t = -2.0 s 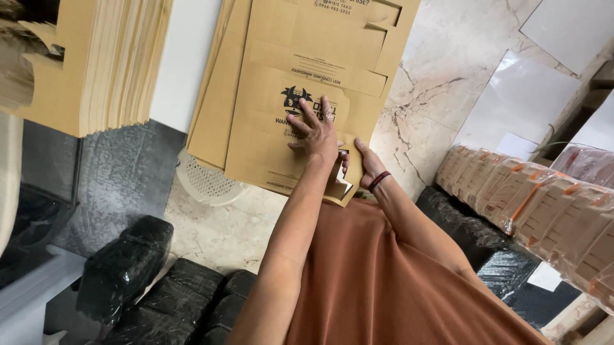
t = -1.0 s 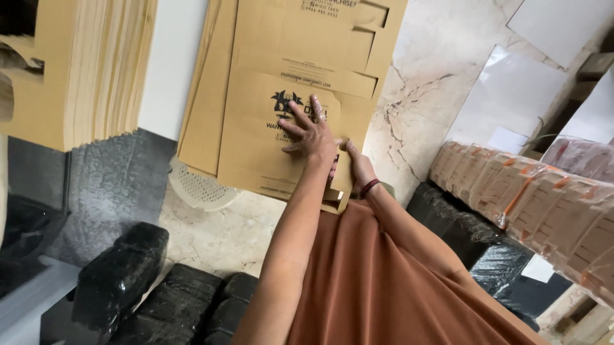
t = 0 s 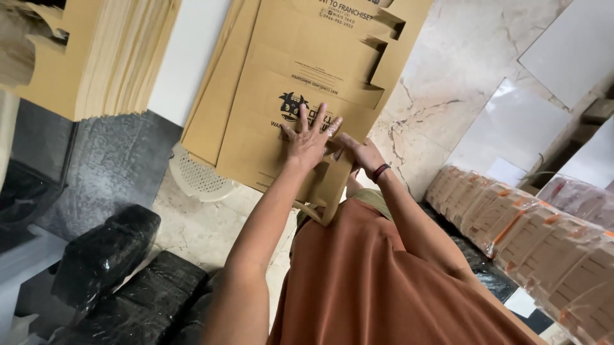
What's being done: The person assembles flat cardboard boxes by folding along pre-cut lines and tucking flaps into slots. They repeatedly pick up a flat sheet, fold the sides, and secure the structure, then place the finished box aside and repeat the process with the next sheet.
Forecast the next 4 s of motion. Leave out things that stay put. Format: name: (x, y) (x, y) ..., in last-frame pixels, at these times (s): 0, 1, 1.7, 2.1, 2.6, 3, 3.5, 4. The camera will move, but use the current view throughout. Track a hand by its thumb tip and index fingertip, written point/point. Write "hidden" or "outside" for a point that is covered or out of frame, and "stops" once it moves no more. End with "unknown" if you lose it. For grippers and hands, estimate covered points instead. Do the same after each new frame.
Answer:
printed die-cut cardboard sheets: (312, 84) (322, 83) (331, 80) (348, 98) (348, 111) (368, 144) (451, 181) (343, 88)
left hand: (322, 145)/(340, 118) (290, 121)/(315, 106) (275, 44)/(257, 34) (317, 74)/(286, 44) (318, 73)/(304, 57) (365, 144)/(362, 145) (414, 226)/(399, 209) (350, 199)/(350, 183)
right hand: (335, 131)/(339, 143) (362, 130)/(362, 146) (373, 106)/(372, 102) (375, 131)/(372, 131) (374, 141)/(370, 140) (388, 173)/(380, 169) (488, 180)/(467, 179) outside

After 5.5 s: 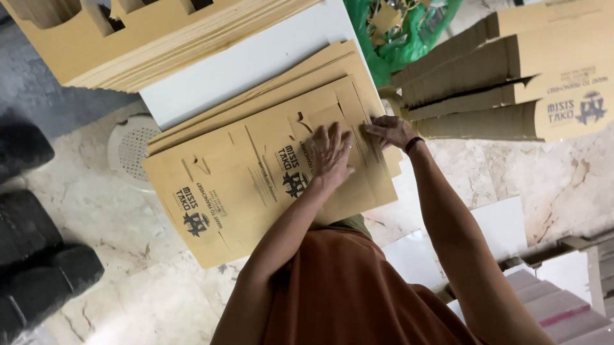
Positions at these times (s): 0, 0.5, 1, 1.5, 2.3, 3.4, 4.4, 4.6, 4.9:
left hand: (352, 170)/(350, 133) (349, 162)/(355, 127) (345, 143)/(358, 129) (346, 159)/(363, 128) (367, 175)/(374, 146) (345, 172)/(353, 150) (324, 203)/(352, 171) (327, 201)/(353, 171) (313, 184)/(343, 177)
right hand: (363, 126)/(372, 122) (355, 125)/(364, 126) (345, 89)/(351, 86) (372, 139)/(377, 135) (375, 185)/(377, 184) (346, 201)/(344, 210) (327, 204)/(324, 205) (327, 207)/(327, 205) (331, 198)/(332, 199)

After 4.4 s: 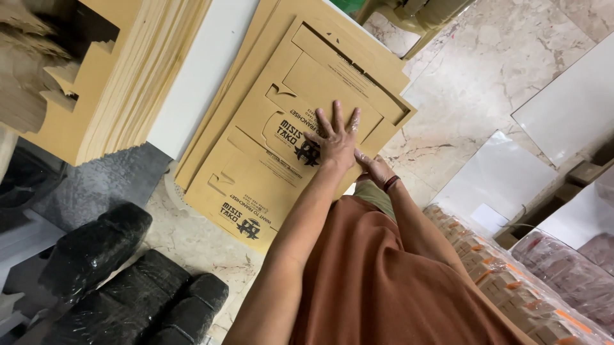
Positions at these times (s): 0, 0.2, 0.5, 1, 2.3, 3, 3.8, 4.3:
printed die-cut cardboard sheets: (283, 153) (282, 158) (279, 156) (278, 154) (281, 155) (282, 157) (275, 149) (274, 162)
left hand: (343, 156)/(355, 110) (346, 153)/(356, 109) (325, 143)/(352, 121) (315, 144)/(347, 123) (322, 141)/(345, 117) (302, 162)/(316, 116) (363, 155)/(350, 111) (402, 121)/(381, 74)
right hand: (358, 155)/(358, 157) (355, 158)/(357, 156) (345, 148)/(352, 148) (340, 150)/(349, 158) (337, 163)/(338, 152) (316, 179)/(322, 172) (396, 109)/(398, 110) (415, 80)/(394, 90)

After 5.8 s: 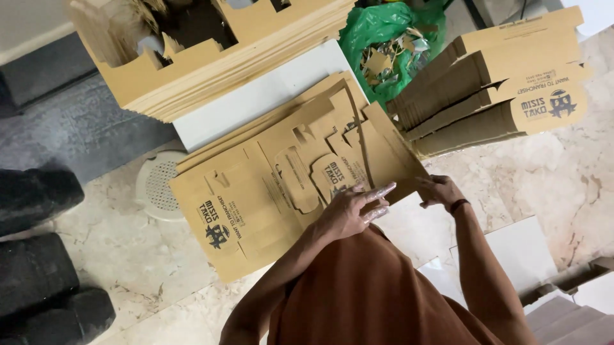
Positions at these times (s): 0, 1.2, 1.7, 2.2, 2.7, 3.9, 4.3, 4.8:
printed die-cut cardboard sheets: (273, 187) (273, 187) (273, 187) (273, 187) (273, 187) (293, 168) (287, 171) (280, 178)
flat printed cardboard box blanks: (374, 163) (573, 45) (524, 66) (510, 78) hidden hidden hidden hidden
left hand: (379, 210)/(390, 187) (526, 90)/(495, 78) (493, 108)/(472, 92) (488, 102)/(483, 104) (345, 179)/(312, 173) (296, 204)/(252, 194) (290, 208)/(250, 196) (282, 222)/(264, 189)
right hand: (417, 182)/(418, 181) outside (583, 85)/(585, 62) (570, 81)/(560, 71) (544, 136)/(543, 125) (312, 227)/(312, 217) (316, 224)/(310, 223) (277, 235)/(281, 251)

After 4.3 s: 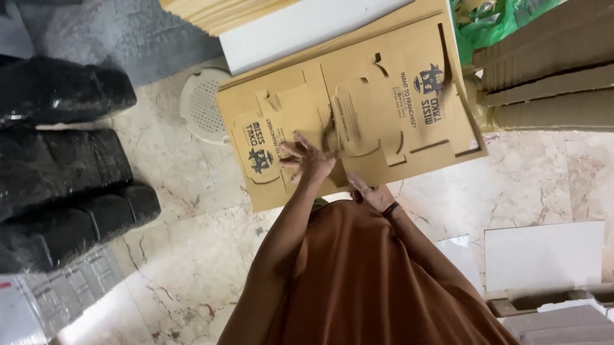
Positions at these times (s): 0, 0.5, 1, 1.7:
printed die-cut cardboard sheets: (341, 115) (329, 123) (336, 137) (343, 143)
left hand: (336, 157)/(296, 135) (325, 170)/(313, 131) (342, 180)/(324, 137) (326, 195)/(337, 154)
right hand: (359, 179)/(352, 176) (317, 183)/(318, 199) (330, 194)/(329, 209) (329, 200)/(322, 203)

